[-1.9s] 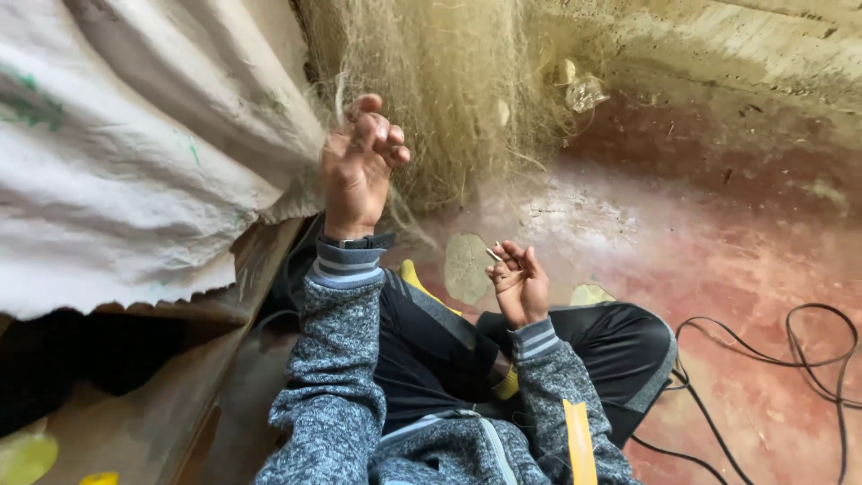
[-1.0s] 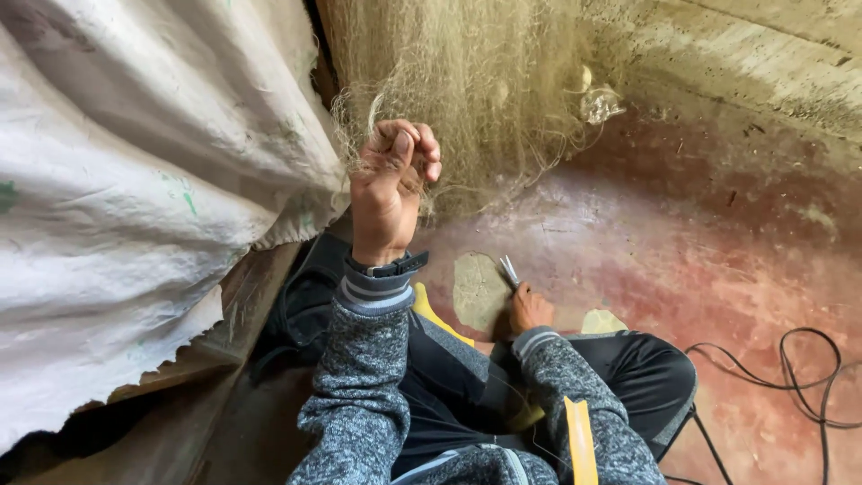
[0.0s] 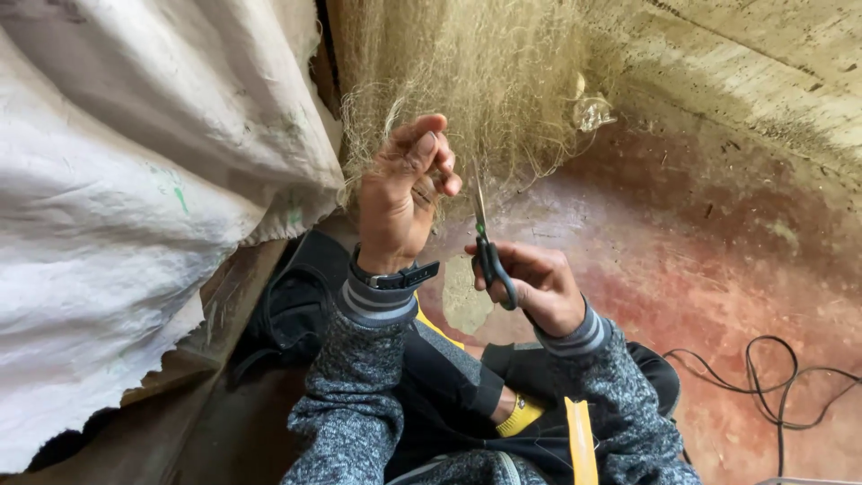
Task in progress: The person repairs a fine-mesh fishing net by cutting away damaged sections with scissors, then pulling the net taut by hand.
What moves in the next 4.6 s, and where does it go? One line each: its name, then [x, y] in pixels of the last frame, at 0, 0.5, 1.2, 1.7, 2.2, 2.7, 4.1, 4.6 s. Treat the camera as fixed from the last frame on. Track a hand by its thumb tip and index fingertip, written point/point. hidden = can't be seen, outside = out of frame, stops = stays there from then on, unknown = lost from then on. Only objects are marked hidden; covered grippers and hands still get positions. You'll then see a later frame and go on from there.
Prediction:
black-handled scissors: [482, 236] [464, 214] [461, 211] [459, 211] [501, 252] [478, 243] [459, 231] [468, 213]
left hand: [430, 140]/[442, 119] [430, 147]/[438, 122] [433, 150]/[438, 118] [434, 151]/[438, 119] [439, 153]/[450, 129] [441, 155]/[454, 134] [437, 161]/[450, 138] [439, 161]/[454, 143]
right hand: [489, 290]/[474, 251] [487, 268]/[465, 238] [481, 264]/[459, 235] [483, 263]/[461, 232] [508, 300]/[495, 271] [487, 290]/[474, 254] [460, 269]/[466, 227] [474, 234]/[487, 201]

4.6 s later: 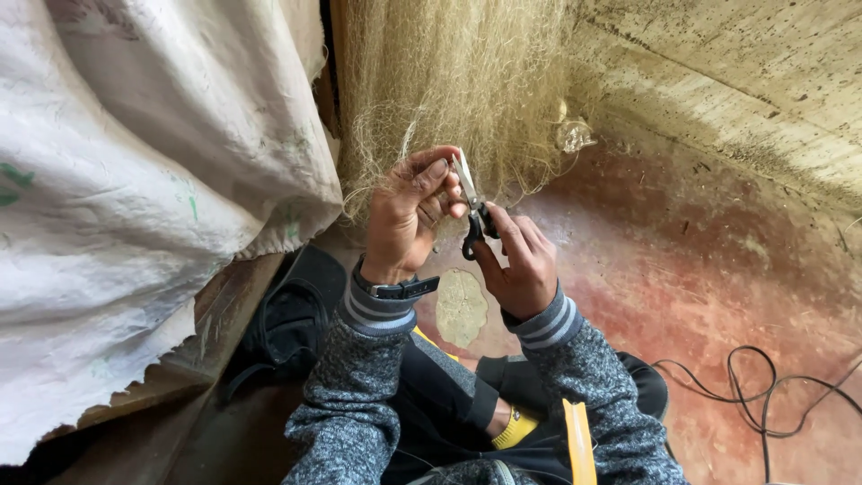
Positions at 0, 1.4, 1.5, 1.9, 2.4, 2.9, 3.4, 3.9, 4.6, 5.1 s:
black-handled scissors: [474, 207] [508, 253] [510, 254] [484, 234] [476, 223] [475, 219] [477, 218] [519, 307] [489, 307] [489, 307]
orange netting needle: [579, 443] [579, 443] [579, 443] [579, 443] [579, 443] [579, 443] [579, 443] [579, 443] [579, 443] [509, 130]
left hand: [442, 167]/[456, 151] [435, 160]/[453, 142] [437, 160]/[456, 141] [437, 163]/[460, 141] [440, 167]/[459, 138] [443, 168]/[459, 140] [443, 167]/[460, 139] [430, 162]/[446, 142] [403, 157]/[410, 159] [420, 168]/[419, 121]
right hand: [473, 236]/[486, 204] [490, 291]/[497, 248] [508, 307]/[490, 270] [511, 288]/[472, 265] [499, 276]/[465, 253] [498, 268]/[464, 248] [500, 271]/[465, 250] [517, 342]/[502, 317] [609, 396]/[614, 367] [507, 129]/[495, 130]

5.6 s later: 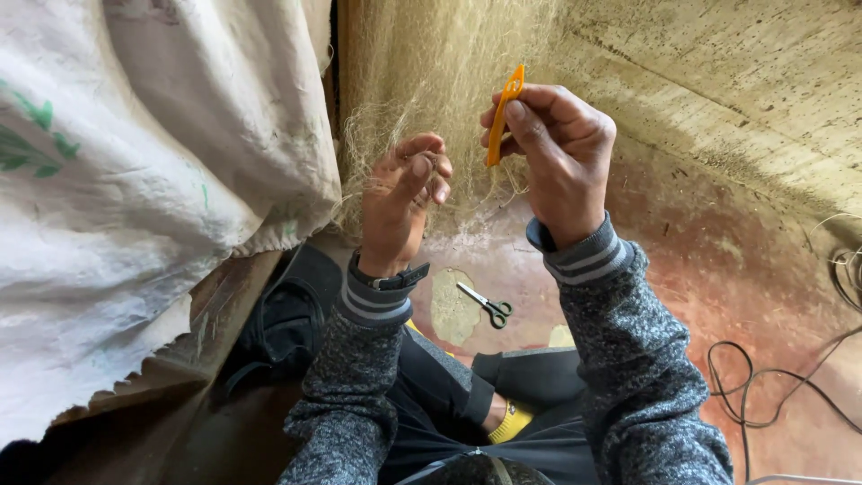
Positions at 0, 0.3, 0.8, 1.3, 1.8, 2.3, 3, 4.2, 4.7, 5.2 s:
orange netting needle: [504, 115] [541, 115] [543, 116] [617, 91] [717, 78] [739, 96] [504, 166] [483, 212] [498, 187] [481, 165]
fine-mesh fishing net: [442, 105] [448, 108] [453, 110] [456, 112] [455, 122] [459, 123] [471, 112] [485, 104] [489, 99] [477, 99]
left hand: [426, 162]/[438, 147] [415, 158]/[432, 167] [434, 177]/[455, 174] [415, 160]/[429, 168] [415, 167]/[426, 173] [417, 169]/[430, 177] [401, 180]/[413, 193] [403, 174]/[411, 188] [414, 179]/[421, 191] [411, 177]/[423, 192]
right hand: [511, 106]/[501, 106] [552, 108]/[539, 107] [558, 106]/[544, 105] [636, 89]/[624, 90] [732, 76]/[721, 80] [754, 96]/[743, 95] [529, 161]/[514, 156] [511, 209]/[502, 208] [524, 184]/[518, 179] [511, 156]/[503, 156]

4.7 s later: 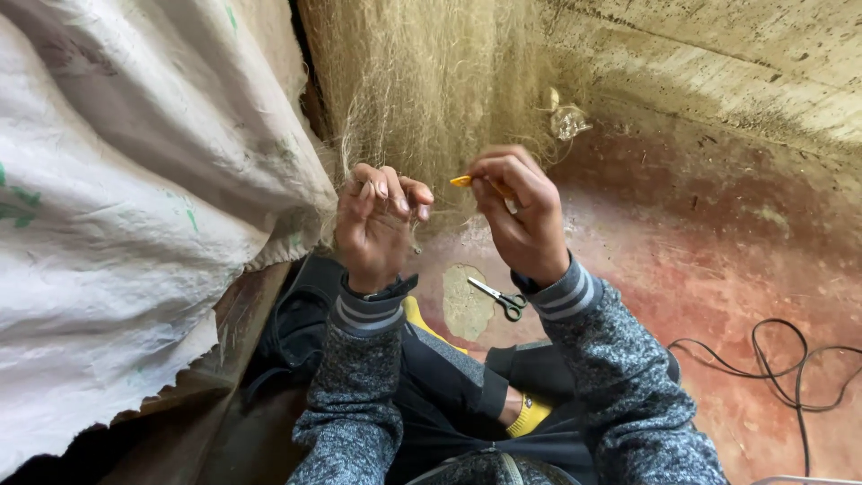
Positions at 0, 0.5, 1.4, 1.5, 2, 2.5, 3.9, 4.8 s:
orange netting needle: [474, 183] [445, 163] [426, 182] [410, 189] [469, 179] hidden [464, 201] [596, 239]
fine-mesh fishing net: [431, 101] [420, 103] [414, 105] [415, 105] [408, 105] [419, 104] [424, 109] [418, 113]
left hand: [368, 187]/[377, 198] [365, 186]/[380, 199] [371, 192]/[383, 205] [378, 193]/[389, 207] [376, 192]/[391, 206] [387, 192]/[400, 208] [401, 201]/[409, 206] [393, 196]/[398, 197]
right hand: [475, 181]/[469, 177] [453, 155]/[445, 156] [425, 186]/[406, 157] [420, 189]/[396, 174] [480, 173]/[477, 159] [349, 368]/[350, 368] [477, 209]/[471, 185] [580, 249]/[561, 231]

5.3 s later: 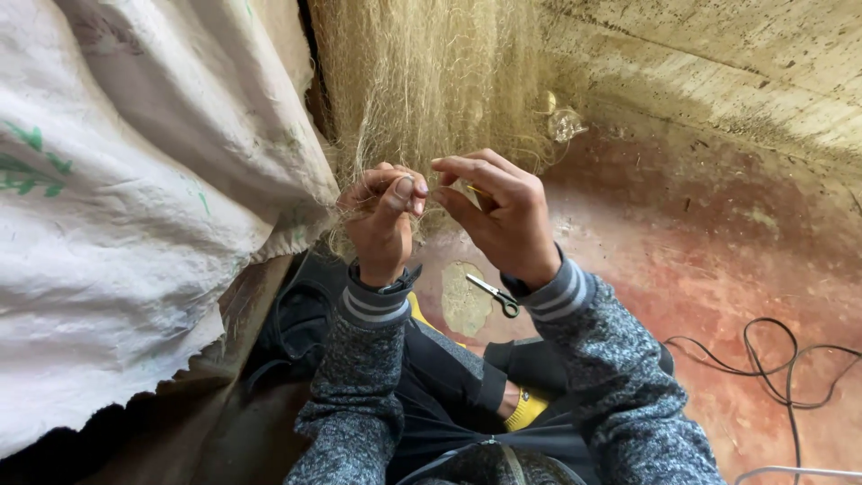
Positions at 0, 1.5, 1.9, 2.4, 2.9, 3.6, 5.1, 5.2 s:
orange netting needle: hidden [495, 170] [499, 170] [503, 181] [508, 182] [508, 182] [545, 97] [551, 91]
fine-mesh fishing net: [430, 101] [433, 106] [431, 109] [435, 108] [438, 105] [448, 102] [433, 116] [436, 116]
left hand: [412, 179]/[415, 177] [403, 160]/[413, 151] [392, 162]/[404, 150] [409, 156]/[418, 143] [414, 153]/[416, 151] [419, 156]/[404, 151] [418, 156]/[397, 147] [419, 157]/[399, 146]
right hand: [433, 191]/[434, 168] [449, 164]/[450, 149] [456, 163]/[458, 166] [465, 169]/[464, 170] [472, 173]/[471, 170] [475, 174]/[471, 174] [488, 98]/[490, 110] [495, 94]/[493, 106]

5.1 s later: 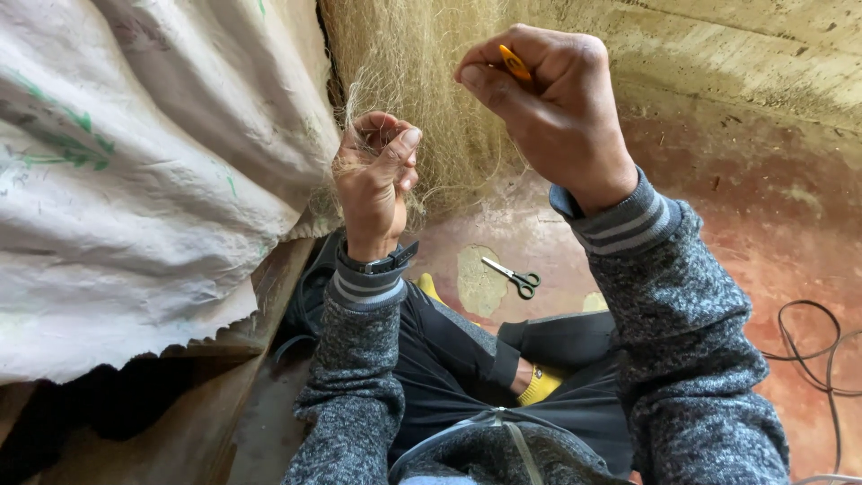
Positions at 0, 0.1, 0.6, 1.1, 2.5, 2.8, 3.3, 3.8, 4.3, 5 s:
orange netting needle: [516, 65] [520, 59] [526, 66] [539, 70] [429, 232] [505, 170] [486, 149] [487, 154] [476, 156] [449, 167]
fine-mesh fishing net: [424, 94] [427, 94] [431, 94] [435, 90] [468, 94] [469, 98] [474, 91] stops
left hand: [412, 133]/[392, 126] [413, 134]/[394, 125] [419, 134]/[399, 125] [428, 136]/[415, 139] [435, 151]/[435, 127] [428, 149]/[433, 130] [426, 145]/[428, 126] [423, 145]/[425, 126] [422, 149]/[424, 127] [434, 157]/[435, 139]
right hand: [463, 69]/[465, 81] [468, 65]/[468, 76] [467, 71]/[478, 88] [479, 74]/[491, 91] [421, 233]/[412, 215] [484, 167]/[484, 162] [471, 141]/[465, 137] [470, 146]/[468, 142] [463, 149]/[458, 143] [449, 169]/[445, 154]

